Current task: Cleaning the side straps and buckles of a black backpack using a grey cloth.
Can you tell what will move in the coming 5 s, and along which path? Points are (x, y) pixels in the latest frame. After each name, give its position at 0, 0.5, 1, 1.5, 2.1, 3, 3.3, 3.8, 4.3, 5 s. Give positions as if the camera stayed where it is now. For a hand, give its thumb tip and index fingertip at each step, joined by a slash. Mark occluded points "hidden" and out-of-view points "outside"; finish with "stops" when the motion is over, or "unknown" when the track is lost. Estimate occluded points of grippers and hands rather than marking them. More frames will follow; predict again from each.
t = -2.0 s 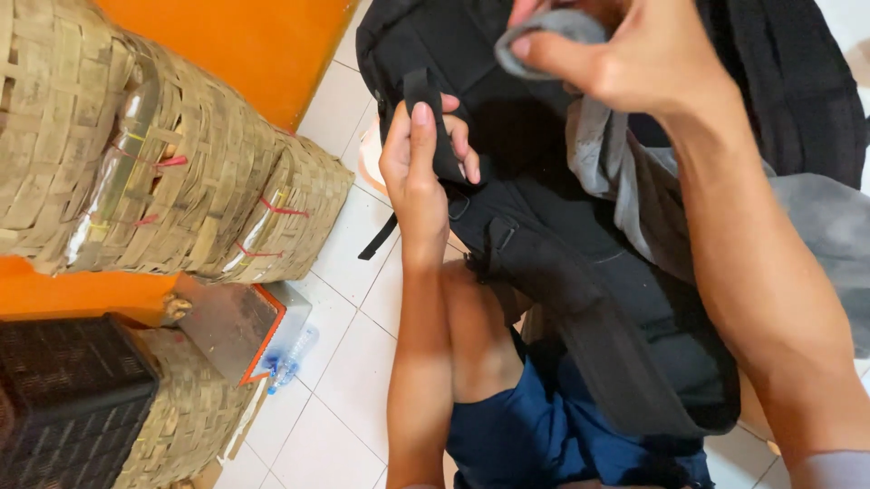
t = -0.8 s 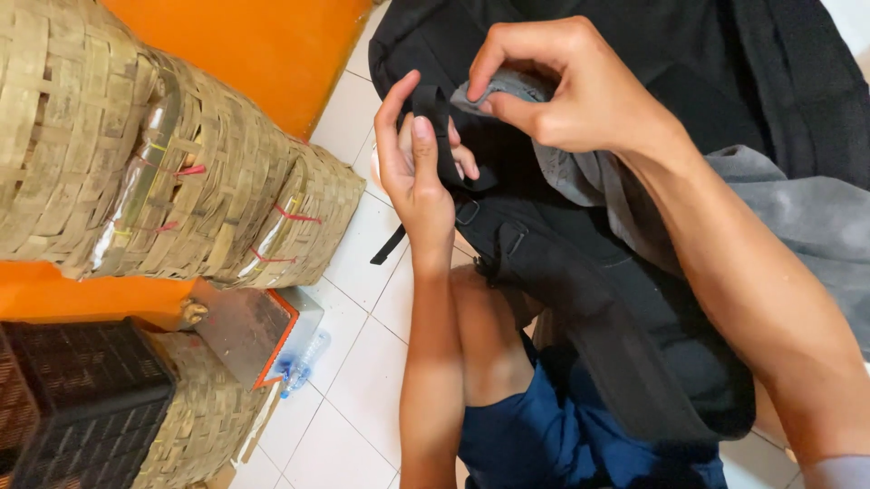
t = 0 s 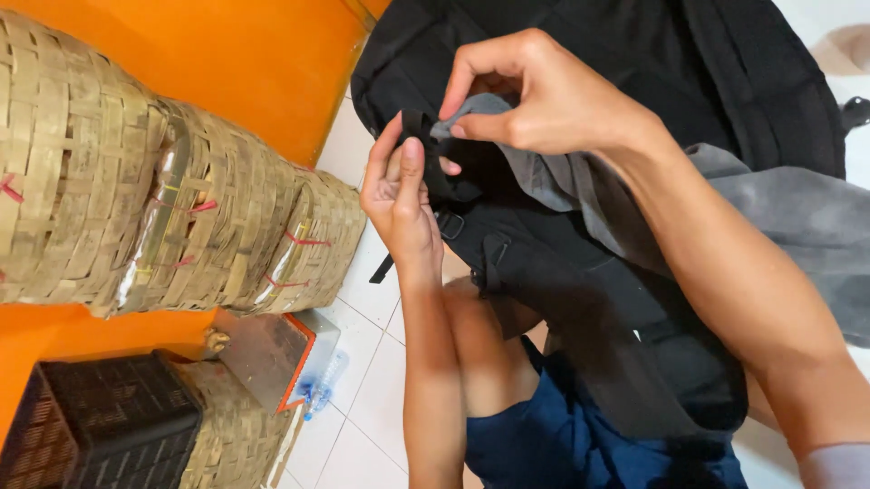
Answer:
grey cloth: (693, 211) (684, 204) (671, 203) (664, 200) (667, 202) (670, 202) (667, 205) (679, 195) stops
left hand: (416, 143)/(405, 118) (419, 141)/(397, 113) (418, 141)/(394, 115) (410, 142)/(376, 108) (416, 143)/(400, 110) (414, 141)/(401, 125) (412, 143)/(399, 124) (409, 138)/(393, 119) (415, 143)/(409, 129) (412, 139)/(387, 110)
right hand: (450, 130)/(451, 120) (443, 122)/(456, 114) (434, 136)/(445, 120) (425, 137)/(431, 132) (441, 123)/(432, 126) (427, 135)/(424, 93) (437, 141)/(408, 87) (444, 136)/(422, 112) (432, 130)/(425, 124) (427, 129)/(435, 131)

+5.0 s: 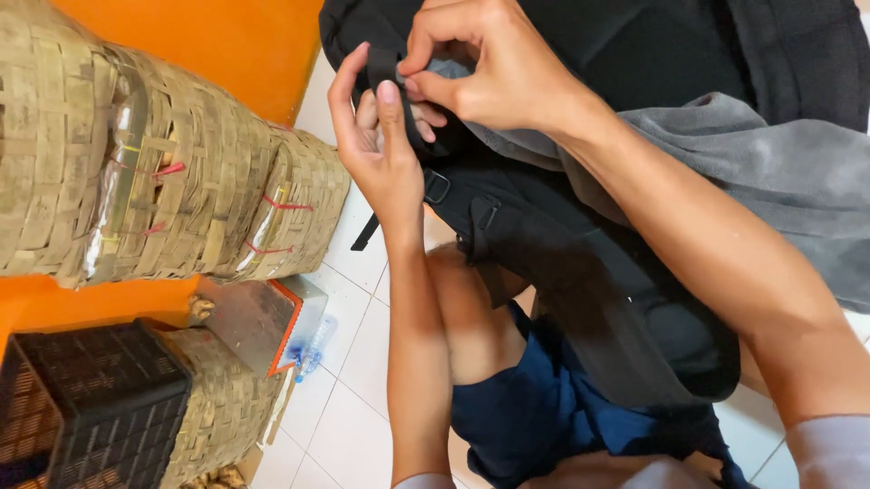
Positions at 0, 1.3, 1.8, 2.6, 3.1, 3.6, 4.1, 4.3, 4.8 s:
black backpack: (585, 115) (578, 116) (581, 115) (568, 120) (557, 109) (552, 105) (567, 98) (550, 112) (559, 116)
grey cloth: (687, 156) (710, 164) (715, 162) (713, 161) (733, 179) (751, 194) (771, 182) (795, 221) (837, 211)
left hand: (388, 85)/(358, 49) (404, 95)/(380, 64) (403, 94)/(398, 70) (380, 99)/(383, 98) (269, 136)/(292, 128) (403, 98)/(422, 106) (444, 149)/(450, 131) (429, 135)/(447, 121) (480, 160)/(477, 125)
right hand: (405, 73)/(415, 76) (432, 74)/(426, 55) (442, 67)/(416, 57) (427, 81)/(403, 76) unknown

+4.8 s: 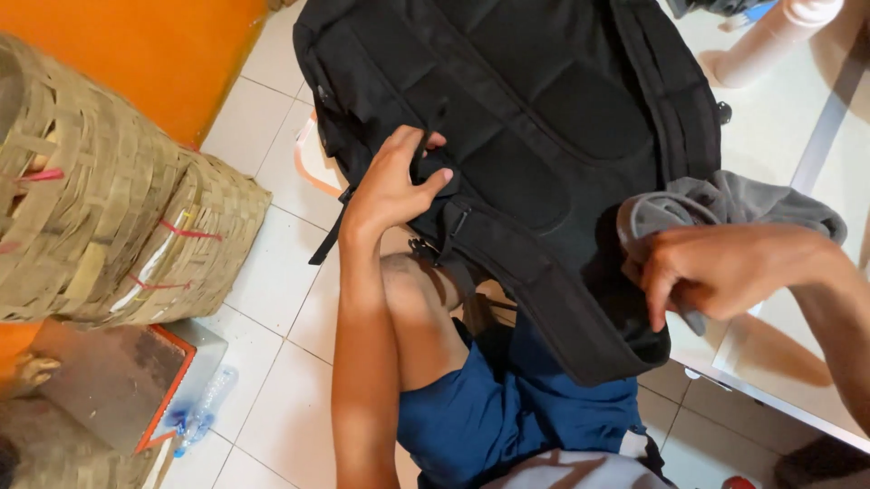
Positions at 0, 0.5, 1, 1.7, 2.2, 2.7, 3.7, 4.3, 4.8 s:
black backpack: (517, 136) (525, 127) (536, 143) (538, 90) (608, 112) (530, 135) (513, 124) (530, 116) (526, 112)
grey cloth: (714, 217) (716, 218) (822, 198) (822, 198) (822, 198) (822, 198) (780, 186) (771, 184) (782, 176)
left hand: (446, 169)/(444, 139) (502, 175)/(512, 129) (649, 315)/(627, 311) outside outside (537, 138)/(536, 120) (498, 89)/(504, 51) outside (580, 87)/(564, 66)
right hand: (693, 282)/(646, 330) (666, 293)/(644, 327) (720, 235)/(688, 226) (719, 206)/(697, 206) (731, 204)/(708, 199) (776, 229)/(752, 202) (581, 157)/(581, 150) (579, 148)/(582, 155) (604, 101)/(603, 88)

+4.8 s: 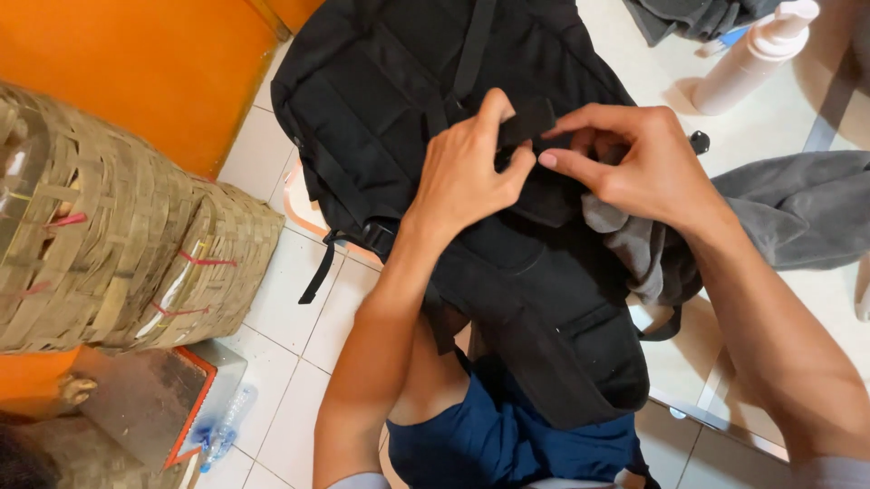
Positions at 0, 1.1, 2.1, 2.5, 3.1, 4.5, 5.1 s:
grey cloth: (741, 217) (745, 217) (739, 219) (712, 221) (722, 217) stops
left hand: (520, 144)/(502, 125) (556, 153)/(542, 115) (532, 115)/(529, 79) (506, 101)/(471, 76) (539, 111)/(525, 94) (524, 132)/(537, 108) (529, 124)/(528, 103)
right hand: (542, 158)/(541, 145) (559, 141)/(565, 110) (609, 111)/(598, 134) (579, 156)/(562, 137) (566, 133)/(594, 111) (556, 134)/(579, 132) (578, 130)/(572, 111)

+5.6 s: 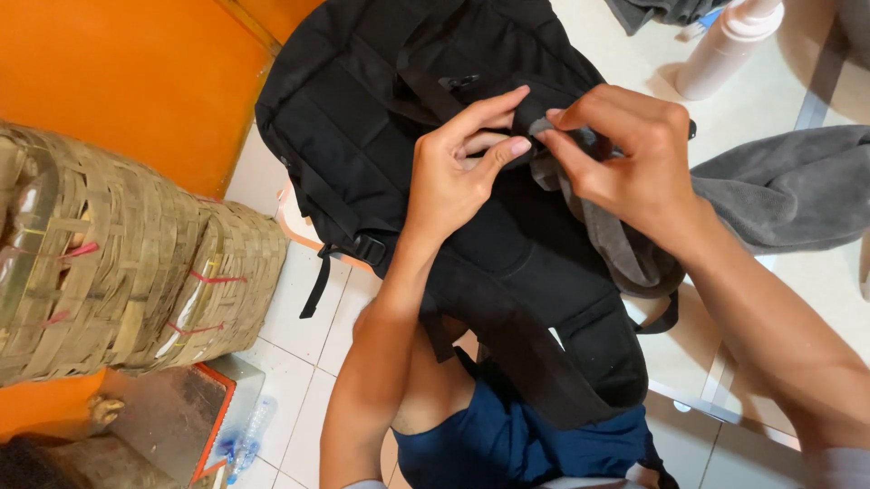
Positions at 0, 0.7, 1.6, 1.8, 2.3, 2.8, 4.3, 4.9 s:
left hand: (526, 139)/(523, 92) (512, 128)/(527, 94) (553, 149)/(551, 94) (535, 138)/(540, 102) (525, 126)/(532, 99) (518, 122)/(521, 118) (515, 120)/(526, 80) (521, 129)/(541, 99)
right hand: (545, 121)/(562, 133) (535, 121)/(554, 114) (561, 118)/(561, 133) (543, 120)/(552, 129) (552, 105)/(564, 119) (541, 124)/(539, 132) (547, 117)/(553, 107) (561, 126)/(552, 110)

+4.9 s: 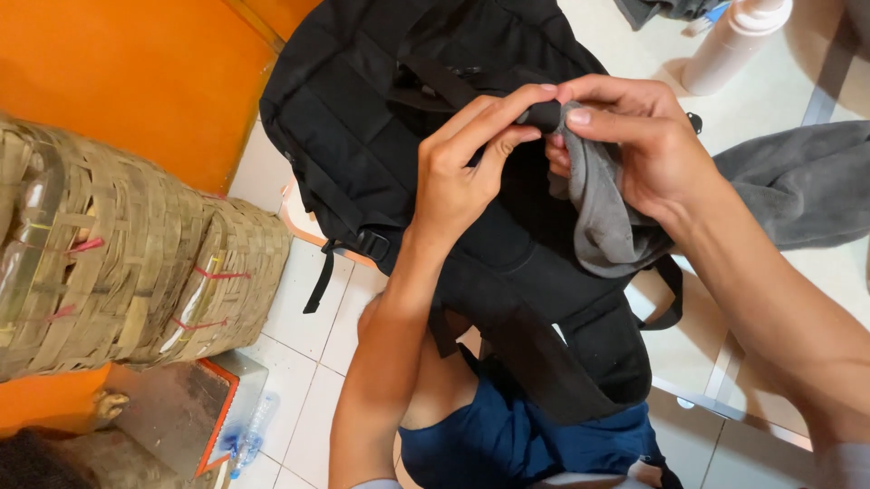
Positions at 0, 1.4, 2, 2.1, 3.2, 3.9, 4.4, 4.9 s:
left hand: (525, 124)/(545, 93) (529, 156)/(521, 144) (522, 124)/(520, 152) (523, 125)/(518, 151) (524, 128)/(523, 154) (532, 121)/(531, 121) (438, 91)/(480, 123) (489, 105)/(509, 154)
right hand: (565, 121)/(556, 105) (548, 116)/(538, 102) (554, 122)/(544, 95) (553, 121)/(548, 99) (551, 119)/(539, 112) (567, 132)/(576, 159) (579, 111)/(568, 137) (547, 134)/(555, 135)

